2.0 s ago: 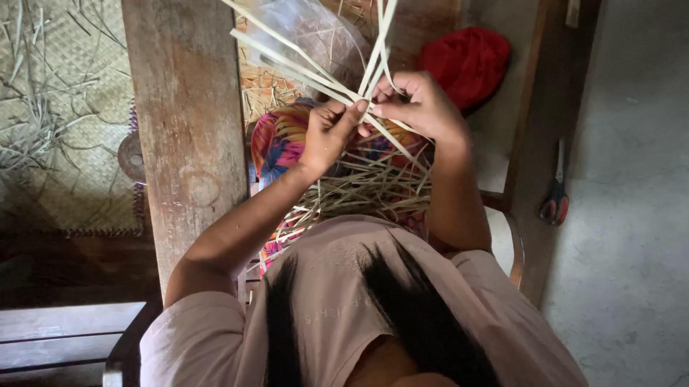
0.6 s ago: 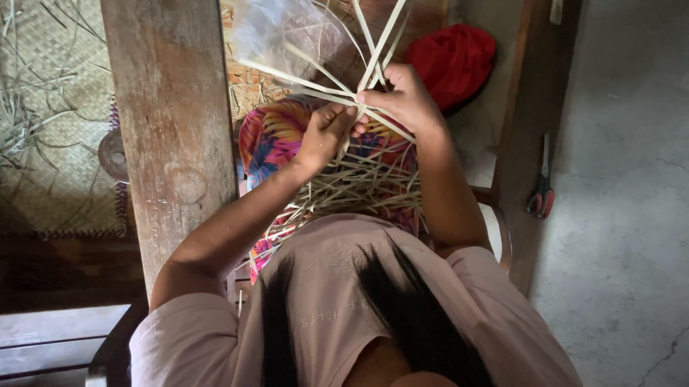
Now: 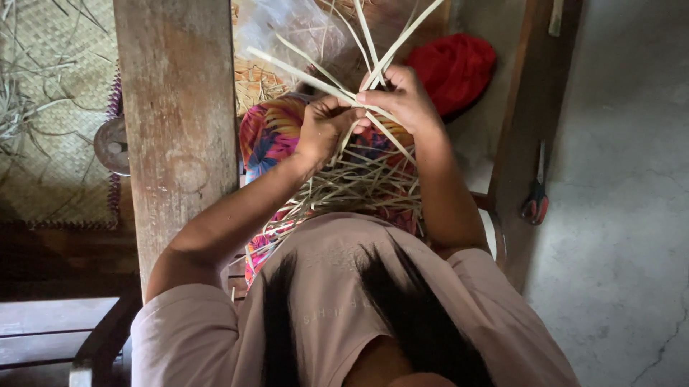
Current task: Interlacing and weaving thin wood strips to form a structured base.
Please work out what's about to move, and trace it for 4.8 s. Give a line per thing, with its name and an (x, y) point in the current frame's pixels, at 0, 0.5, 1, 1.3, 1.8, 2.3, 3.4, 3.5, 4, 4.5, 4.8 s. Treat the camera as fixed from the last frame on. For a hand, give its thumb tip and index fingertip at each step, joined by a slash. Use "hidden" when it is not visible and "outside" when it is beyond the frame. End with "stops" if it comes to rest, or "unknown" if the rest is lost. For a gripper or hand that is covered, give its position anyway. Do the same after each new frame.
left hand: (363, 111)/(364, 106) (365, 111)/(366, 108) (358, 106)/(357, 108) (356, 100)/(344, 107) (361, 104)/(357, 103) (354, 100)/(341, 109) (358, 100)/(356, 116) (358, 101)/(356, 112) (356, 98)/(354, 108) (352, 95)/(343, 104) (356, 97)/(346, 109)
right hand: (355, 97)/(363, 92) (361, 104)/(364, 98) (382, 79)/(383, 62) (446, 54)/(435, 39) (386, 73)/(382, 76) (391, 65)/(390, 63) (388, 55)/(388, 63) (392, 56)/(392, 61) (373, 89)/(369, 92) (370, 97)/(364, 89) (373, 96)/(367, 90)

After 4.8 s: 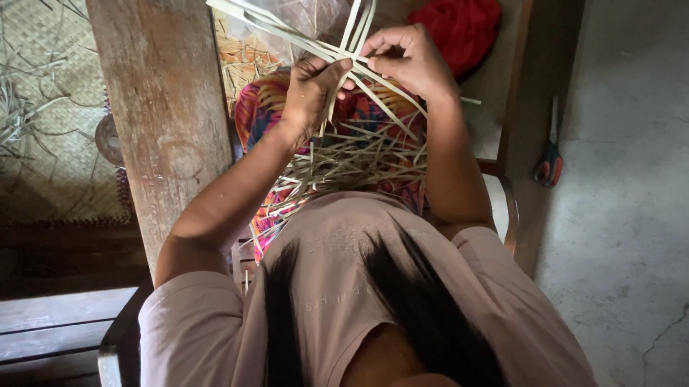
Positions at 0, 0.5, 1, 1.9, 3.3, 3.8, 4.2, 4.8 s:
bunch of interlaced pale wood strips: (349, 59) (348, 60) (345, 58) (309, 28) (354, 64) (351, 61) (343, 55) (346, 58)
left hand: (349, 63)/(338, 78) (348, 60)/(353, 64) (346, 59)/(337, 86) (310, 27)/(305, 54) (356, 67)/(356, 90) (350, 65)/(356, 67) (337, 56)/(348, 51) (342, 58)/(350, 59)
right hand: (367, 60)/(360, 55) (367, 65)/(360, 58) (362, 67)/(358, 61) (476, 64)/(474, 59) (345, 42)/(352, 39) (344, 41)/(352, 40) (338, 54)/(346, 37) (350, 54)/(359, 55)

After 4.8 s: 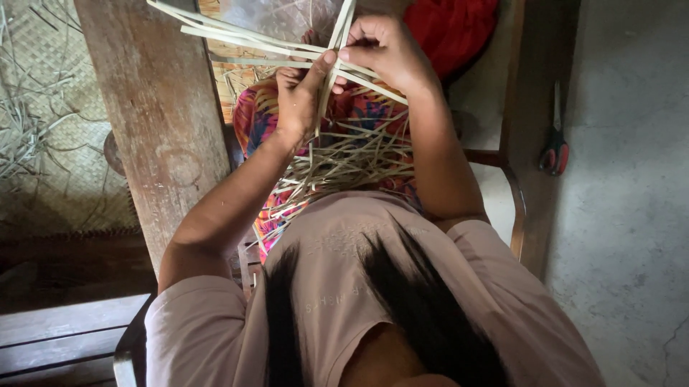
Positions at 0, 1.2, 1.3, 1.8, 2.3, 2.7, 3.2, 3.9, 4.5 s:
bunch of interlaced pale wood strips: (335, 57) (355, 55) (353, 57) (345, 61) (350, 67) (348, 71) (343, 68) (335, 68) (340, 71)
left hand: (330, 57)/(339, 58) (340, 69)/(351, 75) (339, 69)/(347, 79) (342, 73)/(351, 73) (348, 77)/(351, 70) (346, 77)/(350, 71) (342, 71)/(347, 67) (341, 67)/(341, 69) (341, 72)/(346, 71)
right hand: (339, 53)/(348, 53) (348, 40)/(351, 40) (345, 43)/(349, 43) (335, 53)/(343, 58) (339, 57)/(345, 59) (339, 61)/(342, 58) (336, 60)/(336, 57) (328, 65)/(333, 59) (332, 59)/(334, 58)

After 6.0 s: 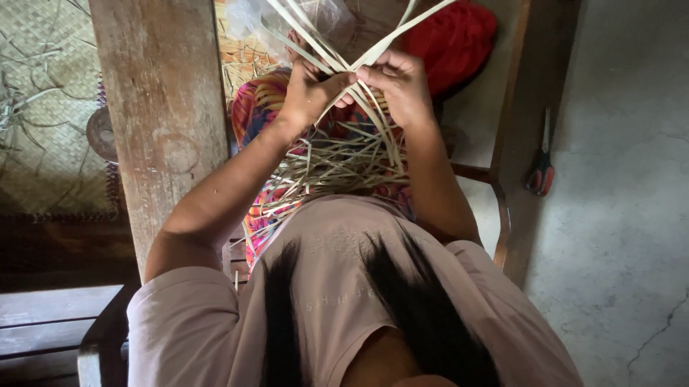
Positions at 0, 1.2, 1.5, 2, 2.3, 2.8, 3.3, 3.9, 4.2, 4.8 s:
bunch of interlaced pale wood strips: (353, 75) (359, 82) (351, 77) (355, 83) (360, 78) (361, 83) (351, 84) (367, 76) (403, 59) (411, 70)
left hand: (357, 72)/(344, 82) (358, 84)/(358, 90) (356, 76)/(324, 49) (357, 83)/(350, 59) (352, 73)/(349, 76) (352, 80)/(342, 88) (354, 70)/(348, 59) (371, 59)/(329, 18) (391, 137)/(369, 116) (397, 62)/(399, 61)
right hand: (359, 72)/(362, 66) (363, 78)/(365, 78) (358, 90)/(348, 67) (347, 100)/(345, 95) (353, 92)/(348, 84) (352, 99)/(349, 81) (345, 102)/(345, 78) (362, 94)/(371, 60) (397, 78)/(418, 40) (399, 85)/(415, 56)

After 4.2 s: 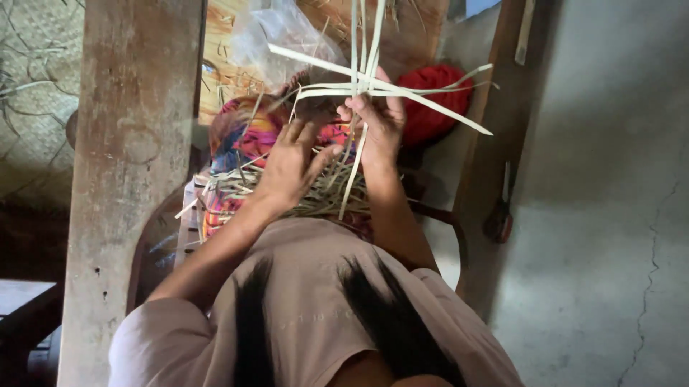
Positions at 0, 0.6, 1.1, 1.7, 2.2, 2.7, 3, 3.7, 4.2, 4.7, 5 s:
bunch of interlaced pale wood strips: (363, 86) (365, 93) (364, 91) (359, 97) (354, 91) (345, 96) (342, 99) (341, 111) (340, 114) (350, 121) (356, 120)
left hand: (338, 149)/(323, 128) (348, 81)/(351, 81) (362, 88)/(355, 99) (364, 99)/(352, 104) (358, 92)/(350, 91) (350, 96)/(341, 102) (344, 101)/(336, 100) (349, 114)/(341, 115) (341, 119)/(336, 122) (359, 122)/(352, 123) (352, 122)/(348, 130)
right hand: (356, 101)/(378, 71) (356, 107)/(374, 84) (355, 112)/(376, 86) (346, 112)/(353, 97) (362, 111)/(364, 105) (345, 114)/(350, 110) (371, 106)/(375, 92) (352, 117)/(353, 111) (338, 137)/(348, 129) (351, 134)/(355, 132) (356, 131)/(358, 134)

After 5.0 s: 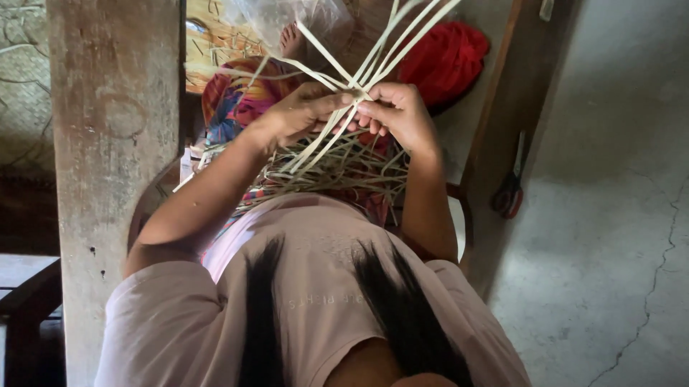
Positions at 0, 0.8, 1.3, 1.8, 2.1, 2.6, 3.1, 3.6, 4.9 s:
bunch of interlaced pale wood strips: (358, 94) (354, 93) (356, 95) (353, 99) (350, 103) (354, 106) (358, 103) (350, 103) (331, 74)
left hand: (354, 96)/(350, 105) (355, 96)/(359, 100) (357, 98)/(360, 105) (357, 100)/(355, 117) (365, 105)/(356, 131) (361, 107)/(358, 136) (355, 109)/(365, 124) (357, 98)/(355, 126) (325, 80)/(326, 85)
right hand: (358, 106)/(360, 110) (357, 104)/(357, 110) (359, 108)/(359, 117) (359, 112)/(358, 120) (353, 103)/(357, 123) (356, 107)/(362, 114) (367, 102)/(361, 95) (353, 111)/(357, 99) (319, 124)/(314, 110)

